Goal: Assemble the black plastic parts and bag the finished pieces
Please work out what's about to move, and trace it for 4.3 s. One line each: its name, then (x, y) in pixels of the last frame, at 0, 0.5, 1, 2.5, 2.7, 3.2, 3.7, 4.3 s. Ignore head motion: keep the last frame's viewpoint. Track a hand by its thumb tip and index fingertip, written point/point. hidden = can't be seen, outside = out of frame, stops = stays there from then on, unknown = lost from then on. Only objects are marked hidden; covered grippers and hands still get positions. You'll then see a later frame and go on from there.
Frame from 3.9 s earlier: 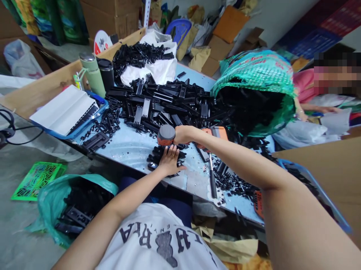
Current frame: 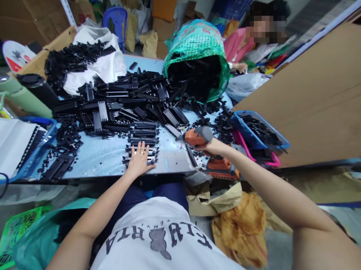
orange cordless drill: (213, 152) (230, 141) stops
bunch of assembled black plastic pieces: (142, 144) (142, 144) (143, 146) (57, 243) (57, 243) hidden hidden hidden
black slotted plastic plate: hidden hidden hidden hidden hidden hidden (163, 159) (151, 157)
left hand: (155, 166)/(148, 147) (149, 163)/(144, 153) (132, 165)/(129, 162) (75, 234)/(52, 243) (93, 197)/(70, 196) (119, 127)/(122, 128) (163, 163)/(163, 153) (141, 148)/(139, 143)
right hand: (194, 149)/(192, 144) (220, 133)/(229, 134) (147, 129)/(143, 125) (107, 212)/(107, 203) (121, 202)/(119, 194) (153, 184)/(150, 182) (165, 149)/(160, 151) (158, 161)/(157, 156)

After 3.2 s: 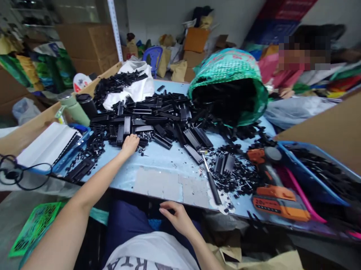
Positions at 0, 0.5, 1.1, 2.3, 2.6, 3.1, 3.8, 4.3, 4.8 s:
black slotted plastic plate: hidden (178, 184) (165, 178) (167, 179) (167, 179) (167, 179) (168, 173) (174, 172) (169, 175)
left hand: (139, 141)/(141, 142) (176, 188)/(178, 177) (155, 165)/(154, 160) (145, 183)/(145, 175) (146, 184)/(146, 176) (94, 144)/(92, 143) (153, 170)/(155, 163) (150, 166)/(152, 161) (160, 165)/(160, 157)
right hand: (161, 211)/(159, 208) (181, 172)/(175, 174) (172, 184)/(171, 178) (172, 195)/(169, 196) (171, 193)/(169, 194) (170, 191)/(167, 192) (166, 164)/(162, 162) (176, 179)/(168, 180) (167, 159)/(162, 156)

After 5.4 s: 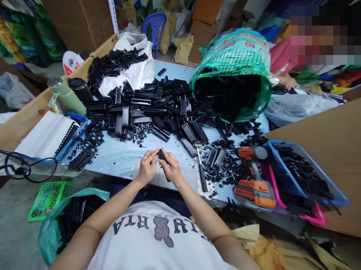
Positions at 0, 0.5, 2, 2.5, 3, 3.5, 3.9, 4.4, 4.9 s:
black slotted plastic plate: (165, 166) (160, 168) (152, 170) (152, 171) (150, 170) (148, 170) (156, 163) stops
small black plastic hinge piece: (160, 154) (151, 172) hidden hidden hidden hidden (150, 171) stops
long black plastic piece: hidden hidden (171, 178) (171, 180) (171, 179) (169, 174) (173, 171) (177, 170) (177, 170)
left hand: (158, 157)/(161, 149) (152, 164)/(148, 156) (162, 170)/(164, 169) (168, 179)/(167, 170) (165, 184)/(164, 168) (164, 180)/(161, 168) (143, 147)/(144, 145) (140, 162)/(143, 162) (144, 163)/(146, 162)
right hand: (160, 162)/(160, 149) (175, 153)/(175, 147) (172, 181)/(174, 177) (172, 184)/(176, 181) (170, 181)/(173, 178) (169, 176)/(173, 173) (174, 170)/(175, 167) (205, 149)/(204, 148) (181, 158)/(182, 158)

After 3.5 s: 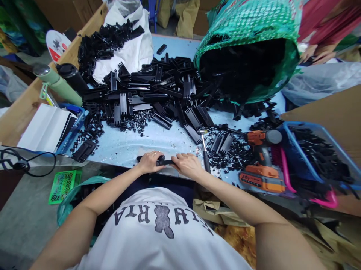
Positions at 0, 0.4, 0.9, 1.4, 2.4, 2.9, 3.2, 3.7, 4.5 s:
black slotted plastic plate: (150, 159) (157, 152) (158, 152) (159, 152) (157, 152) (159, 155) (164, 182) (152, 159) (168, 191)
long black plastic piece: (170, 162) (175, 158) (180, 158) (180, 158) (174, 158) (175, 159) (184, 190) (175, 159) (181, 202)
left hand: (167, 168)/(163, 157) (143, 136)/(145, 134) (141, 151)/(144, 151) (145, 152)/(147, 151) (170, 163)/(167, 152) (165, 158)/(164, 151) (163, 173)/(161, 176) (154, 151)/(147, 155) (149, 193)/(166, 184)
right hand: (171, 164)/(175, 161) (177, 157)/(178, 154) (210, 135)/(209, 133) (184, 146)/(184, 145) (171, 159)/(169, 152) (174, 160)/(181, 157) (187, 177)/(185, 181) (161, 161)/(168, 153) (181, 183)/(165, 176)

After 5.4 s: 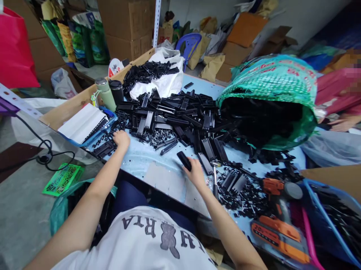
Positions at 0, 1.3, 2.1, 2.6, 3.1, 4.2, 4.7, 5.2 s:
black slotted plastic plate: (184, 160) (189, 174) (179, 165) (172, 178) (171, 177) (163, 174) (164, 172) (169, 166)
small black plastic hinge piece: hidden (184, 165) (177, 158) (164, 182) (164, 186) hidden hidden hidden
long black plastic piece: hidden hidden hidden hidden (245, 156) (182, 188) (183, 183) (181, 175)
left hand: (125, 135)/(122, 134) (180, 168)/(184, 162) (176, 161)/(177, 156) (164, 176)/(163, 167) (168, 178)/(173, 175) (177, 192)/(177, 176) (177, 187)/(176, 170) (173, 178)/(175, 166)

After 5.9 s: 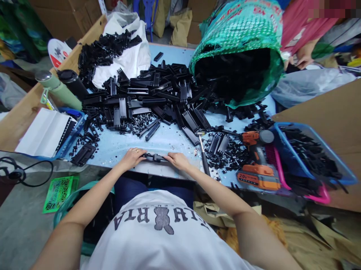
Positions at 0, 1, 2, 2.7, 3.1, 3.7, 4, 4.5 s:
small hammer with black handle: (204, 154) (207, 155) (209, 154) (211, 163) stops
black slotted plastic plate: (147, 157) (147, 157) (146, 157) (149, 160) (157, 158) (162, 158) stops
long black plastic piece: (162, 159) (170, 163) (172, 163) (170, 163) (172, 163) (183, 166) stops
left hand: (145, 158)/(147, 152) (185, 183)/(181, 162) (161, 158)/(155, 159) (164, 167)/(161, 157) (156, 155)/(156, 148) (134, 135)/(134, 133) (148, 155)/(149, 154) (150, 156)/(151, 156)
right hand: (165, 156)/(170, 160) (206, 157)/(210, 156) (192, 163)/(195, 156) (169, 165)/(172, 163) (173, 166)/(175, 162) (212, 134)/(213, 132) (205, 132)/(207, 130) (175, 157)/(176, 156)

